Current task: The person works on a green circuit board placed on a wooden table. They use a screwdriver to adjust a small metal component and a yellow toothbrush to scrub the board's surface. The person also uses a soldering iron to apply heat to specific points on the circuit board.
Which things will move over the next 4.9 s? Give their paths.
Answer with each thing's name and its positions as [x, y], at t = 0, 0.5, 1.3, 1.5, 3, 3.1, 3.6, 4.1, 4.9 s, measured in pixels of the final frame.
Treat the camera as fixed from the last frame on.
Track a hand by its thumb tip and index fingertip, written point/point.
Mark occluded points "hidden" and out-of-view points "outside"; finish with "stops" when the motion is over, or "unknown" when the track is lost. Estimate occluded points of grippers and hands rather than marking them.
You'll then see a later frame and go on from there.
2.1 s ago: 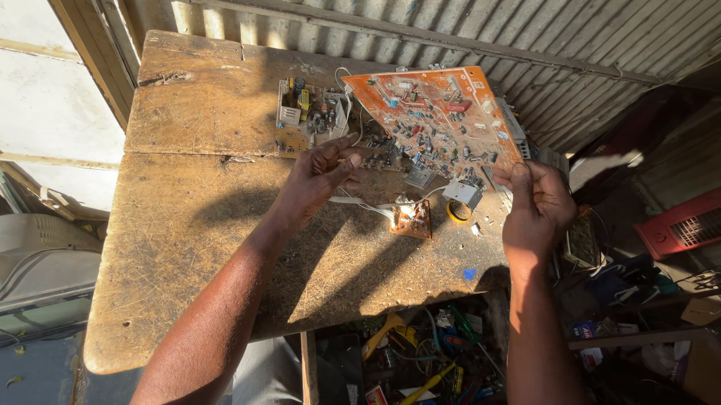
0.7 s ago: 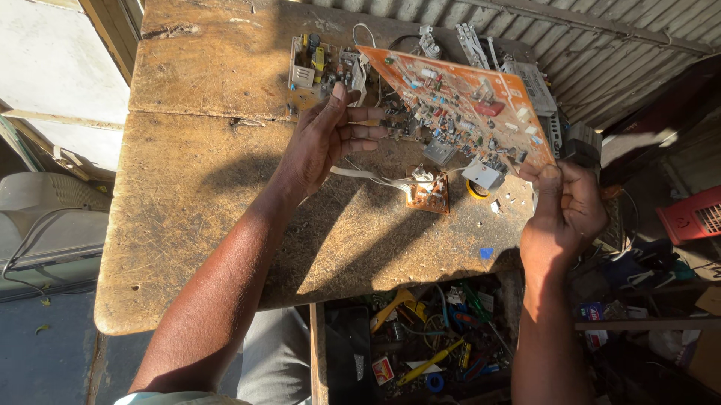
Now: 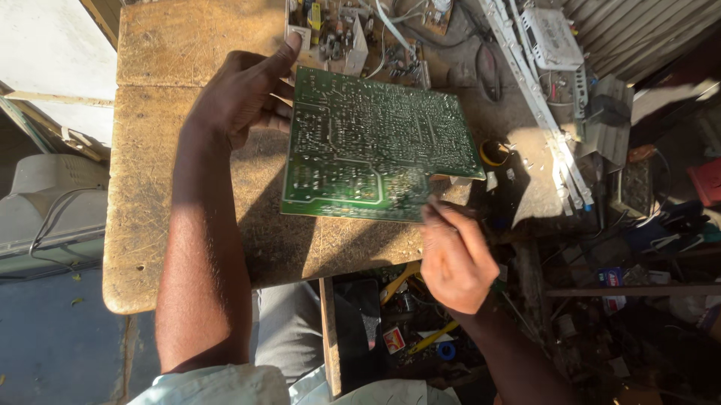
large green and orange circuit board: [381, 144] [374, 151] [385, 160] [387, 162] [370, 181] stops
yellow toothbrush: [434, 336] [434, 336] [434, 336] [434, 336] [441, 339] [443, 336] [487, 324] [474, 327] [411, 341]
left hand: [297, 51]/[299, 81] [308, 123]/[307, 84] [325, 91]/[342, 67] [349, 99]/[355, 88] [299, 191]/[260, 170] [281, 234]/[229, 235] [281, 239]/[241, 220] [283, 226]/[256, 206] [417, 376]/[404, 321]
right hand: [429, 222]/[427, 206] [404, 246]/[410, 237] [424, 262]/[440, 232] [427, 270]/[434, 247] [471, 333]/[460, 321] [469, 331]/[457, 316] [479, 330]/[477, 322] [470, 327]/[474, 317] [418, 343]/[422, 331]

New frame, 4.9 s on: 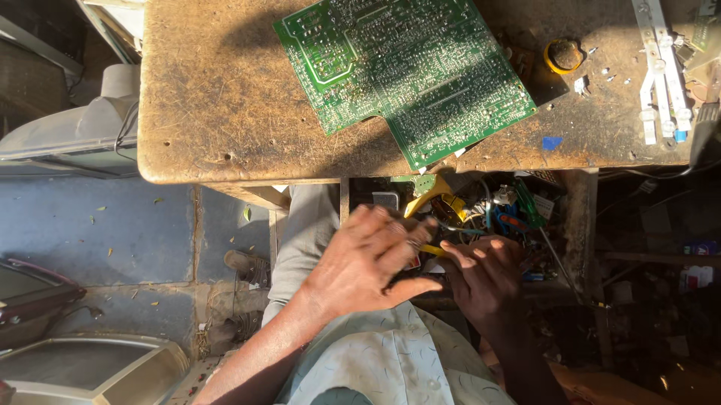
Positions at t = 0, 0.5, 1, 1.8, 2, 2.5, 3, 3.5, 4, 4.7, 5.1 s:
large green and orange circuit board: [408, 62] [408, 62] [408, 62] [387, 75] [389, 78] [386, 69] [383, 71] [374, 71] [382, 75] stops
yellow toothbrush: [431, 250] [377, 204] [317, 171] [367, 145] [373, 143] [368, 141] [370, 142] [371, 145] [418, 156] [427, 158] [448, 156]
soldering iron: [705, 129] [705, 129] [693, 144] [699, 162] [658, 191] [591, 152] [591, 148] [591, 145] [582, 157] [581, 166] [692, 148]
left hand: [429, 279]/[424, 221] [352, 234]/[361, 197] [318, 201]/[306, 175] [411, 197]/[368, 143] [409, 188]/[371, 143] [402, 184]/[370, 140] [399, 188]/[369, 148] [395, 188]/[365, 144] [393, 240]/[403, 160] [414, 240]/[418, 177] [428, 245]/[416, 247]
right hand: [442, 259]/[447, 245] [699, 206]/outside [656, 194]/[669, 190] outside/[719, 236] [718, 217]/[705, 216] [647, 146]/[642, 154] [638, 141]/[639, 140] [634, 143]/[635, 138] [619, 156]/[626, 153] [631, 172]/[631, 169] outside/[719, 220]

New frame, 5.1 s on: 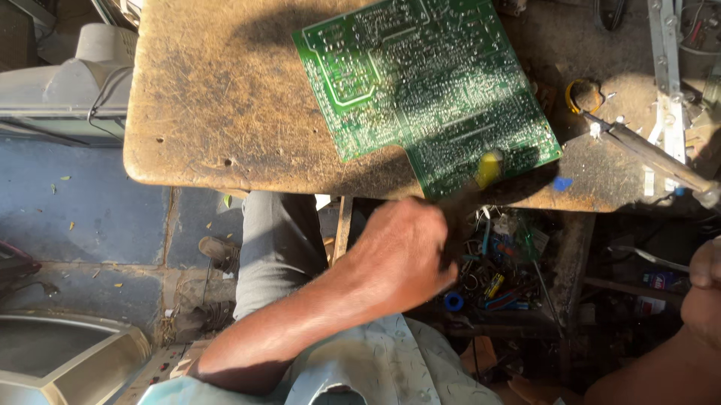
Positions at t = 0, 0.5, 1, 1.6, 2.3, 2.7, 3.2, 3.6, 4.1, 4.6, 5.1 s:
yellow toothbrush: [482, 178] [431, 176] [427, 180] [430, 170] [441, 180] [459, 178] [486, 261] [445, 186] [419, 169] [419, 160] [421, 166]
soldering iron: [704, 191] [624, 216] [606, 216] [608, 210] [599, 211] [594, 214] [711, 185] [652, 223] [607, 234] [604, 229] [602, 216]
left hand: [450, 266]/[437, 267] [426, 221]/[435, 164] [426, 224]/[426, 164] [439, 217]/[428, 151] [433, 233]/[435, 170] [431, 258]/[443, 179] [458, 276]/[443, 275] [446, 242]/[446, 186] [450, 228]/[412, 151] [445, 220]/[409, 149] [442, 213]/[411, 150]
right hand: outside/[718, 262] [684, 234]/[673, 236] [656, 228]/[655, 226] [647, 221]/[654, 217] [633, 223]/[647, 216] [632, 227]/[642, 221] outside/[719, 290] [709, 262]/[690, 264] [655, 250]/[656, 250] [640, 242]/[649, 232] [635, 231]/[648, 225]

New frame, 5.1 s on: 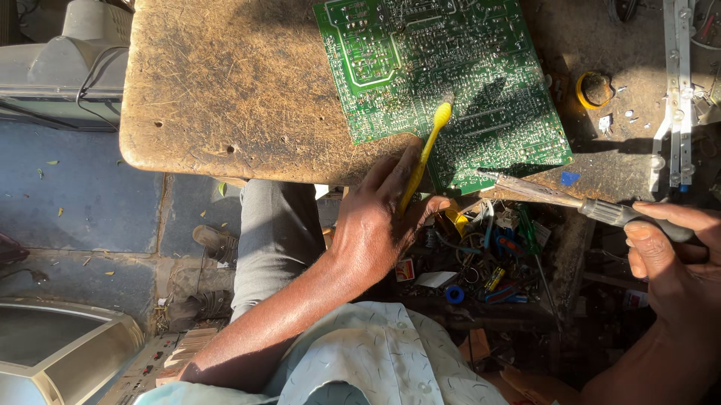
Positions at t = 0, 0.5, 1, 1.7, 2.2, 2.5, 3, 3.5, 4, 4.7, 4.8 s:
large green and orange circuit board: [444, 77] [443, 83] [443, 83] [443, 92] [442, 90] [444, 79] [447, 74] [447, 74] [447, 74] [443, 86] [444, 87]
yellow toothbrush: [424, 156] [463, 171] [460, 168] [413, 174] [425, 165] [424, 154] [446, 157] [469, 169] [498, 175] [425, 164] [425, 162]
soldering iron: [602, 210] [597, 217] [698, 162] [615, 231] [608, 229] [601, 224] [600, 217] [606, 219] [704, 210] [611, 232] [609, 231]
left hand: [444, 206]/[414, 139] [426, 249]/[446, 174] [437, 270]/[455, 227] [430, 216]/[417, 159] [447, 217]/[426, 151] [445, 207]/[420, 143] [433, 225]/[430, 155] [434, 251]/[449, 206] [464, 267]/[490, 234] [447, 216]/[420, 144] [445, 215]/[419, 143]
right hand: [634, 226]/[647, 220] [628, 227]/[641, 219] outside/[703, 300] [665, 246]/[665, 244] [652, 247]/[654, 244] [638, 243]/[648, 231] [632, 230]/[641, 223] [652, 242]/[656, 240] outside/[689, 289] [658, 249]/[662, 241] [655, 250]/[663, 240]

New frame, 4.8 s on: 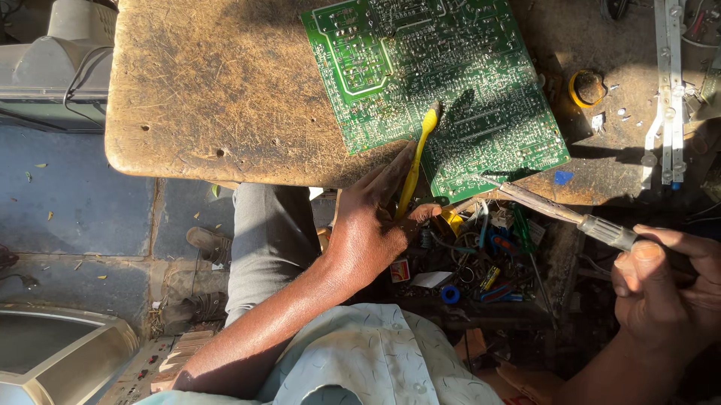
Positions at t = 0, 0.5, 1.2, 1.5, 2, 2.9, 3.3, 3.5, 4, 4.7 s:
large green and orange circuit board: [435, 85] [437, 85] [433, 86] [433, 86] [433, 86] [453, 81] [458, 77] [459, 77] [454, 77] [455, 85]
yellow toothbrush: [417, 162] [418, 160] [453, 167] [464, 175] [482, 199] [419, 154] [422, 155] [423, 156] [422, 155] [461, 167]
soldering iron: [602, 230] [598, 229] [592, 218] [589, 220] [690, 218] [633, 235] [603, 235] [596, 234] [597, 221] [596, 220]
left hand: [437, 215]/[411, 143] [438, 212]/[412, 141] [429, 248]/[440, 166] [422, 258]/[447, 173] [435, 291]/[439, 285] [449, 204]/[415, 139] [449, 203]/[418, 145] [450, 204]/[417, 147] [446, 204]/[422, 148] [435, 236]/[445, 172]
right hand: [647, 248]/[655, 238] [638, 245]/[649, 235] [621, 232]/[631, 218] [629, 242]/[634, 239] outside/[683, 286] [679, 256]/[660, 253] [652, 254]/[651, 251] [645, 255]/[650, 252] [635, 234]/[642, 231] [629, 235]/[633, 220]

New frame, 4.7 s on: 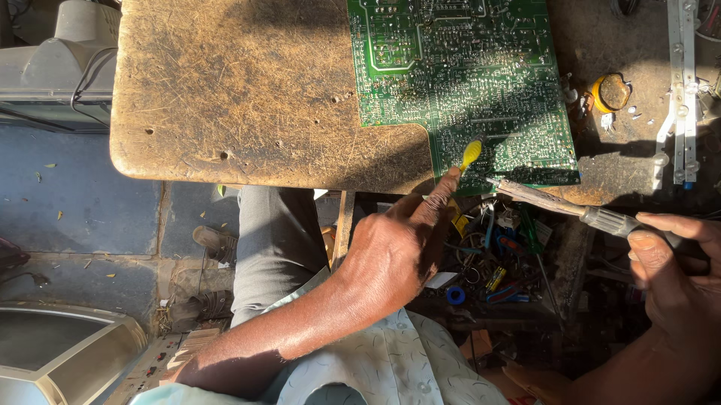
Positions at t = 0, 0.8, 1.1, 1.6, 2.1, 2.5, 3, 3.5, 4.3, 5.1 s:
large green and orange circuit board: [460, 77] [460, 77] [450, 118] [456, 92] [474, 87] [475, 89] [475, 89] [473, 88] stops
yellow toothbrush: [464, 166] [467, 170] [433, 199] [429, 171] [428, 167] [428, 167] [428, 165] [457, 169] [487, 183] [432, 176]
soldering iron: [604, 219] [710, 220] [688, 239] [692, 239] [615, 247] [602, 247] [603, 234] [599, 231] [707, 192] [690, 247]
left hand: [438, 237]/[448, 172] [438, 280]/[444, 275] [462, 250]/[445, 198] [457, 218]/[435, 172] [454, 208]/[429, 167] [455, 209]/[432, 171] [452, 209]/[433, 171] [439, 239]/[454, 178] [455, 269]/[466, 237] [460, 213]/[438, 169]
right hand: [638, 234]/[643, 219] outside/[690, 295] outside/[696, 305] outside/[698, 318] [660, 267]/[662, 257] [648, 263]/[656, 256] [636, 252]/[643, 239] [630, 246]/[639, 234] [714, 297]/[685, 312] outside/[691, 314]

